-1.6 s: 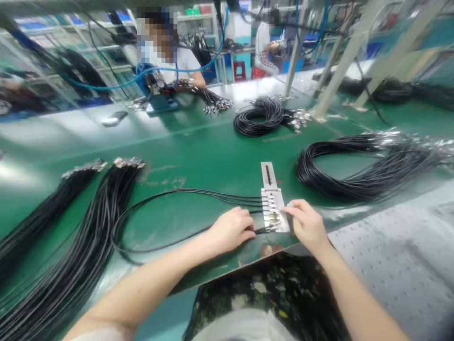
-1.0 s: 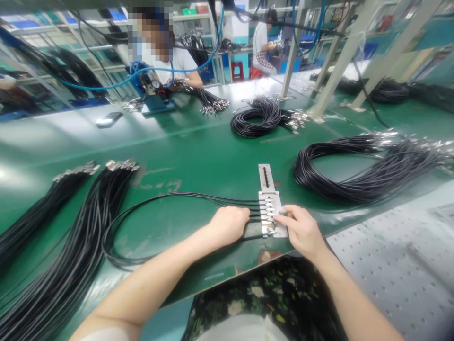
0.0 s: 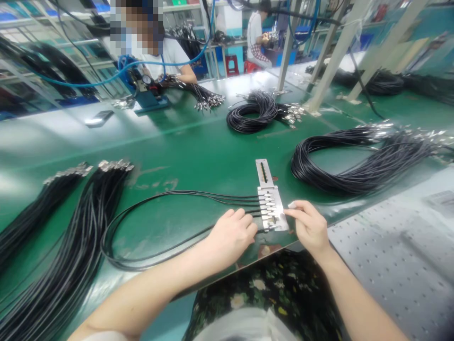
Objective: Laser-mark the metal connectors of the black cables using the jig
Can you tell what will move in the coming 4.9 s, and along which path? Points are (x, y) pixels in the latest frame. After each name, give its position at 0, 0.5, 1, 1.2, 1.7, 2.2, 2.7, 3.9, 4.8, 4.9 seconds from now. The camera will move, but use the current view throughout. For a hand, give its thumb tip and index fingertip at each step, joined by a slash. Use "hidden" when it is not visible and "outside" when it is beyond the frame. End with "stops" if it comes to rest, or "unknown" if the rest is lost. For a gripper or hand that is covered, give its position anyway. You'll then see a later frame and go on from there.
hinged metal jig: (270, 202) (270, 202) (270, 200) (270, 199) (271, 199) (271, 200) (272, 209) (428, 270) (439, 284) (438, 281)
small bunch of black cables with metal connectors: (160, 223) (159, 222) (165, 219) (168, 217) (159, 222) (154, 223) (155, 225) (374, 301) (382, 312) (382, 313)
left hand: (254, 236)/(249, 235) (248, 217)/(250, 221) (262, 226)/(269, 217) (262, 228)/(268, 219) (275, 242)/(275, 228) (272, 244)/(270, 235) (260, 215)/(267, 204) (384, 247)/(389, 251) (396, 259)/(400, 265) (396, 259)/(399, 264)
right hand: (299, 214)/(283, 213) (295, 218)/(281, 216) (291, 222)/(276, 219) (291, 222)/(277, 219) (281, 184)/(272, 176) (254, 164)/(260, 149) (282, 233)/(280, 228) outside/(453, 307) outside unknown

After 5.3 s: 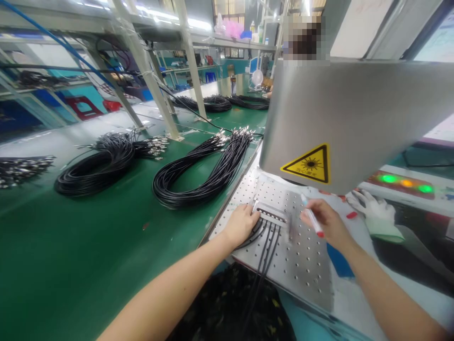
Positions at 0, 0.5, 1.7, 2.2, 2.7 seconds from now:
white marker with red end: (313, 220) (290, 202) (295, 207) (307, 214) (321, 230)
left hand: (251, 218)/(256, 218) (254, 217)/(256, 218) (253, 217)/(253, 219) (254, 217)/(253, 219) (253, 214)/(255, 204)
right hand: (306, 213)/(306, 209) (269, 199)/(271, 208) (276, 205)/(280, 215) (287, 209)/(296, 222) (330, 224)/(320, 218)

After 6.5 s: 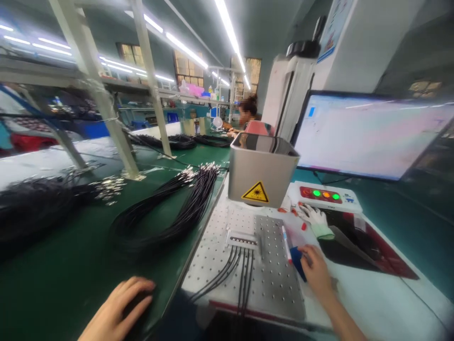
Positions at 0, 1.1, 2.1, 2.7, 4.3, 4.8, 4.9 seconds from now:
hinged metal jig: (243, 241) (257, 228) (237, 241) (242, 241) stops
small bunch of black cables with metal connectors: (236, 282) (166, 324) (222, 300) (228, 301) (231, 287) stops
right hand: (303, 255)/(298, 251) (254, 235)/(254, 220) (249, 252)/(247, 248) (253, 251)/(253, 246) (301, 243)/(298, 241) stops

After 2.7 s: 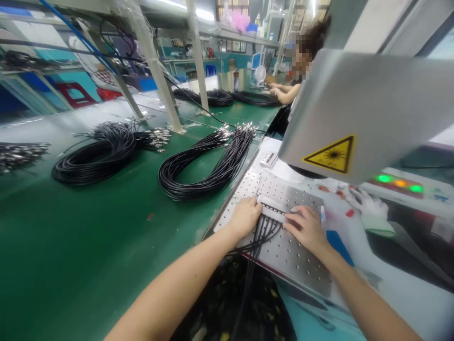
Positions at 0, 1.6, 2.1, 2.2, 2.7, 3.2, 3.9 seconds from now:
hinged metal jig: (273, 209) (273, 210) (273, 210) (273, 210) (273, 210) (273, 211) (207, 213)
small bunch of black cables with metal connectors: (251, 253) (256, 244) (256, 244) (256, 244) (256, 244) (255, 247) outside
right hand: (285, 223)/(284, 218) (348, 232)/(341, 228) (349, 232)/(341, 229) (349, 232)/(342, 229) (349, 233)/(342, 230) (287, 225)/(289, 208) unknown

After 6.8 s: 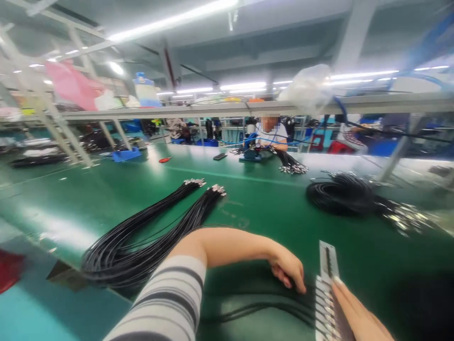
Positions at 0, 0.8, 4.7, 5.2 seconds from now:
hinged metal jig: (328, 296) (334, 308) (338, 317) (338, 317)
small bunch of black cables with metal connectors: (252, 302) (230, 297) hidden hidden
left hand: (302, 301)/(294, 294) (299, 327)/(293, 314) outside (369, 211)/(404, 236)
right hand: (337, 338)/(333, 287) outside/(331, 286) unknown

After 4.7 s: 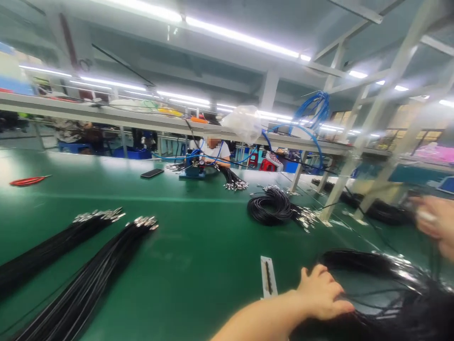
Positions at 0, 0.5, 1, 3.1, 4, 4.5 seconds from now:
small bunch of black cables with metal connectors: hidden (309, 288) outside (212, 210) outside (124, 316)
left hand: (362, 314)/(352, 294) (290, 223)/(310, 238) (316, 273)/(317, 285) unknown

